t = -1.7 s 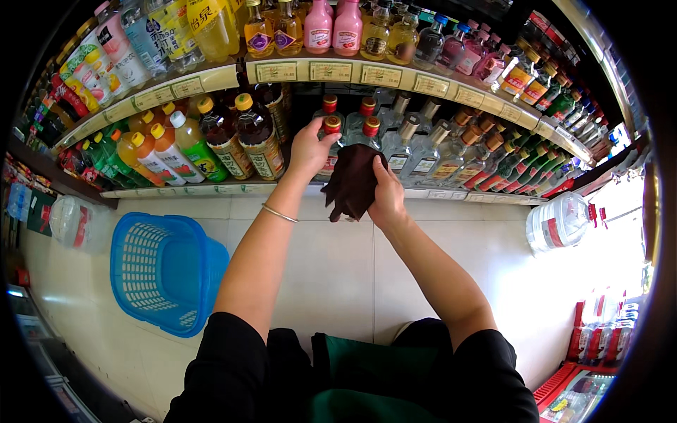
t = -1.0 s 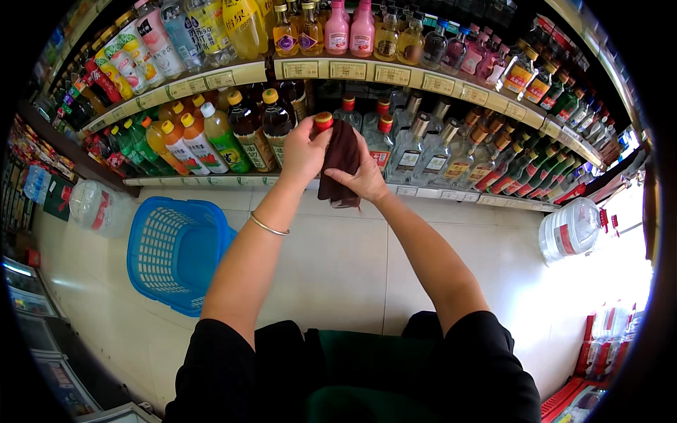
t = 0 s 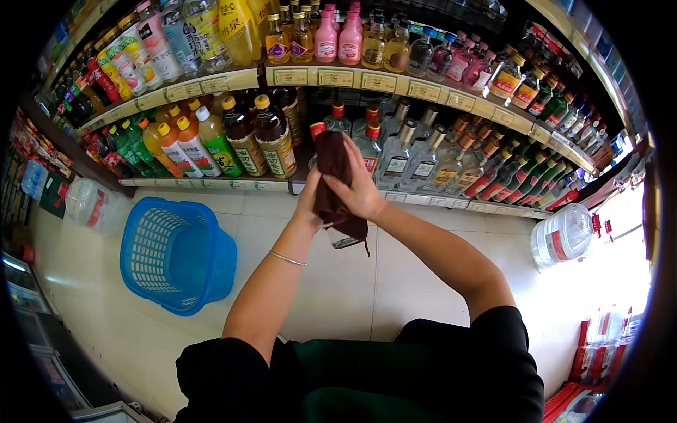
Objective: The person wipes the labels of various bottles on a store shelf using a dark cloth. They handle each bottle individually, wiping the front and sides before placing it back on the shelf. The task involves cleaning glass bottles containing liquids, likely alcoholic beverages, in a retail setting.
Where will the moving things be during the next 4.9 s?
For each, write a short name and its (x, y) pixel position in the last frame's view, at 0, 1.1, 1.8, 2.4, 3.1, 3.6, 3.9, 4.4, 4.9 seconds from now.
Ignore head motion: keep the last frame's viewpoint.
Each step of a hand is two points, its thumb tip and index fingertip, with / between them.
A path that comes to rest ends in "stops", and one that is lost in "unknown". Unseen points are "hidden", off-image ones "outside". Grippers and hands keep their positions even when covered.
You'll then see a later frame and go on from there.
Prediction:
dark brown cloth: (336, 182) (366, 183) (350, 183) (376, 143) (347, 186) (350, 196) (365, 177) (367, 214) (350, 221)
clear bottle with red cap and label: (332, 188) (334, 200) (337, 188) (340, 203) (336, 218) (344, 223) (357, 228) (333, 198) (302, 201)
left hand: (319, 159)/(340, 153) (331, 183)/(339, 181) (354, 193)/(333, 163) (354, 210)/(346, 175) (323, 174)/(340, 174) (336, 179)/(346, 180) (355, 195)/(373, 202) (343, 194)/(338, 180) (318, 211)/(303, 190)
right hand: (327, 179)/(341, 139) (374, 170)/(374, 151) (349, 198)/(343, 162) (368, 135)/(358, 119) (341, 226)/(343, 187) (339, 180)/(357, 147) (360, 155)/(356, 151) (358, 188)/(347, 183) (317, 204)/(314, 175)

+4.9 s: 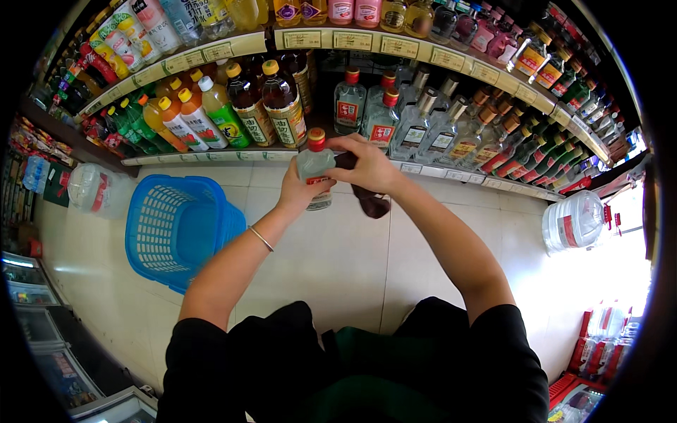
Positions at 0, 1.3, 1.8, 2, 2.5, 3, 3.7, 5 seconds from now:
dark brown cloth: (367, 192) (303, 191) (347, 169) (359, 174) (352, 173) (329, 154) (334, 163) (379, 132)
clear bottle with red cap and label: (316, 171) (270, 169) stops
clear bottle with red cap and label: (349, 103) (349, 103) (349, 103) (349, 99) (338, 105) (325, 149) (335, 160) (330, 187)
left hand: (333, 182)/(316, 159) (275, 189)/(258, 165) (349, 120)/(333, 90) (357, 122)/(346, 95) (351, 126)/(340, 107) (339, 167)/(334, 153) (323, 165)/(336, 157) (337, 186)/(345, 174)
right hand: (332, 175)/(329, 144) (297, 177)/(310, 157) (344, 151)/(359, 133) (352, 156)/(367, 139) (361, 165)/(366, 150) (307, 149)/(343, 106) (317, 202)/(310, 176) (396, 120)/(384, 92)

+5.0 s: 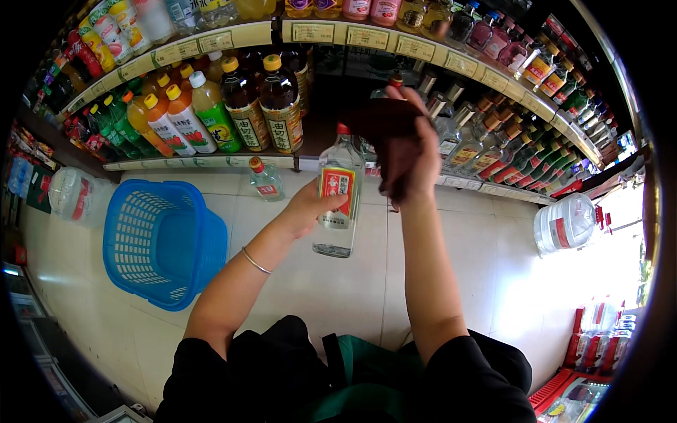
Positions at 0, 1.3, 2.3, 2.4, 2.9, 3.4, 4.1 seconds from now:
dark brown cloth: (391, 137) (350, 186) (274, 204) (274, 203) (298, 212) (377, 174) (407, 178)
clear bottle with red cap and label: (337, 196) (320, 188) (265, 202) stops
left hand: (343, 195)/(348, 182) (333, 206)/(321, 178) (276, 214)/(264, 200) (276, 211)/(263, 197) (277, 214)/(258, 203) (365, 152)/(352, 130) (385, 150)/(368, 125)
right hand: (411, 125)/(397, 95) (324, 178)/(334, 154) (263, 204)/(267, 187) (264, 202)/(269, 184) (285, 203)/(296, 188) (376, 150)/(385, 141) (411, 158)/(418, 148)

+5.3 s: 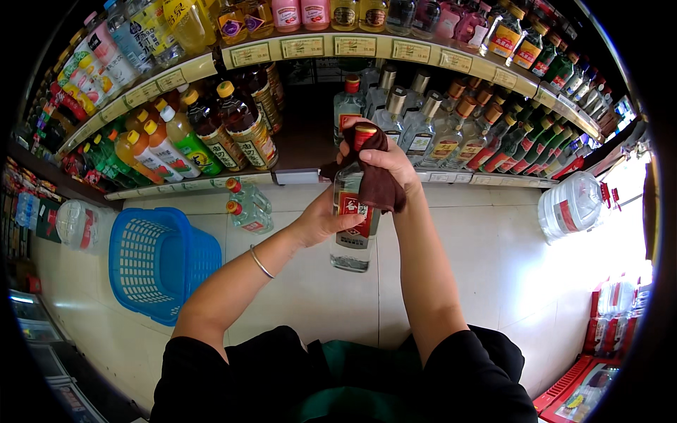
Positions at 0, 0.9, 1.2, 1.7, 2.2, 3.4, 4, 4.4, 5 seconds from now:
dark brown cloth: (376, 178) (336, 159) (362, 173) (340, 215) (349, 192) (258, 235) (311, 217) (349, 160) (341, 163)
clear bottle with red cap and label: (354, 206) (325, 204) (340, 203) (309, 153) (302, 194) (241, 238) stops
clear bottle with red cap and label: (349, 106) (349, 106) (349, 106) (349, 106) (349, 106) (349, 106) (349, 106) (349, 106) (342, 119)
left hand: (360, 218)/(360, 181) (339, 193)/(324, 163) (344, 193)/(345, 172) (326, 161)/(310, 141) (322, 208)/(302, 182) (265, 249)/(249, 236) (311, 230)/(305, 232) (344, 143)/(328, 126) (351, 139)/(338, 121)
right hand: (359, 155)/(348, 126) (327, 194)/(313, 160) (365, 141)/(361, 116) (347, 180)/(330, 176) (327, 180)/(330, 155) (249, 240)/(252, 224) (301, 206)/(307, 194) (351, 154)/(358, 134) (348, 157)/(351, 139)

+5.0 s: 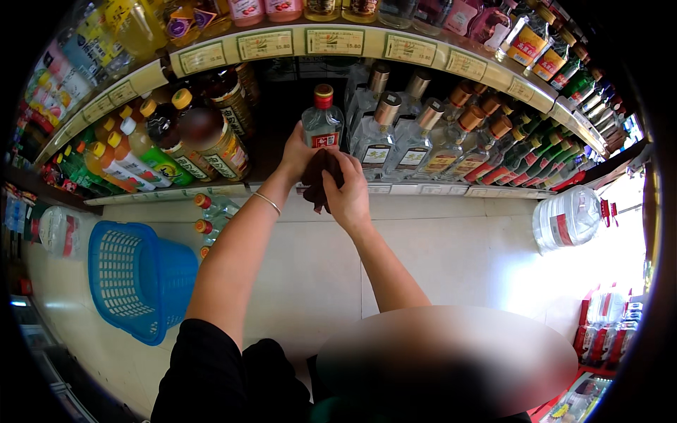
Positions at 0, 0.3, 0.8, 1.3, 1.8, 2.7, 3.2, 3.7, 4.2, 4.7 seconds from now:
dark brown cloth: (320, 178) (347, 169) (360, 208) (335, 149) (325, 207) (308, 217) (312, 193) (317, 227) (271, 212) (261, 215)
clear bottle with red cap and label: (323, 125) (300, 143) (318, 236) (314, 208) (295, 195) (248, 192) (249, 205) (265, 240) (240, 216) (230, 214)
left hand: (334, 146)/(320, 124) (318, 167)/(302, 138) (344, 237)/(342, 196) (330, 196)/(321, 172) (317, 191)/(301, 168) (292, 183)/(269, 157) (294, 193)/(266, 161) (299, 232)/(278, 189) (234, 197)/(231, 182) (230, 203)/(231, 186)
right hand: (328, 171)/(333, 149) (359, 157)/(360, 130) (320, 171)/(322, 131) (306, 186)/(290, 159) (322, 179)/(334, 132) (321, 186)/(302, 186) (265, 181)/(286, 141) (270, 201)/(285, 182) (247, 201)/(254, 188) (239, 204)/(247, 189)

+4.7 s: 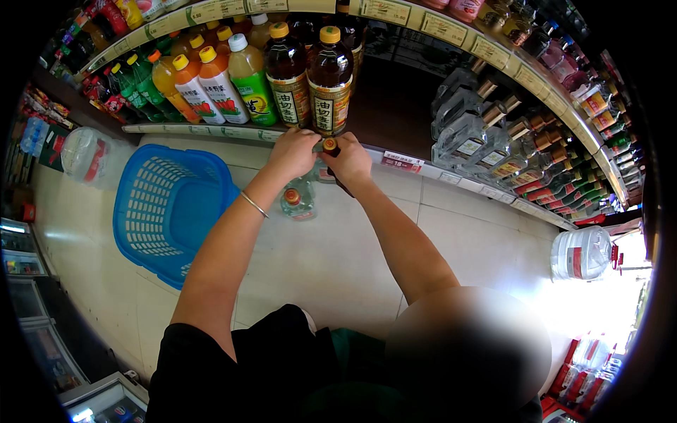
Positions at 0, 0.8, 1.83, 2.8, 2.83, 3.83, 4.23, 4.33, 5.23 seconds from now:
dark brown cloth: (340, 174) (434, 180) (464, 157) (499, 106) (498, 108) (534, 179) (519, 123) (521, 116) (479, 156)
clear bottle with red cap and label: (327, 162) (369, 167) stops
clear bottle with silver cap: (469, 140) hidden (463, 127) (473, 153) (473, 153) (509, 198) (482, 186) (471, 191) (479, 146)
left hand: (312, 155)/(317, 139) (426, 116)/(427, 105) (443, 147)/(438, 114) (461, 171)/(450, 130) (461, 172)/(449, 131) (496, 213)/(501, 184) (486, 178)/(486, 157) (479, 172)/(479, 153) (473, 169)/(467, 135)
right hand: (321, 158)/(331, 146) (421, 157)/(428, 149) (462, 120)/(471, 121) (482, 105)/(497, 77) (484, 107)/(498, 81) (551, 118)/(517, 113) (497, 129)/(494, 110) (468, 164)/(464, 146) (494, 143)/(504, 110)

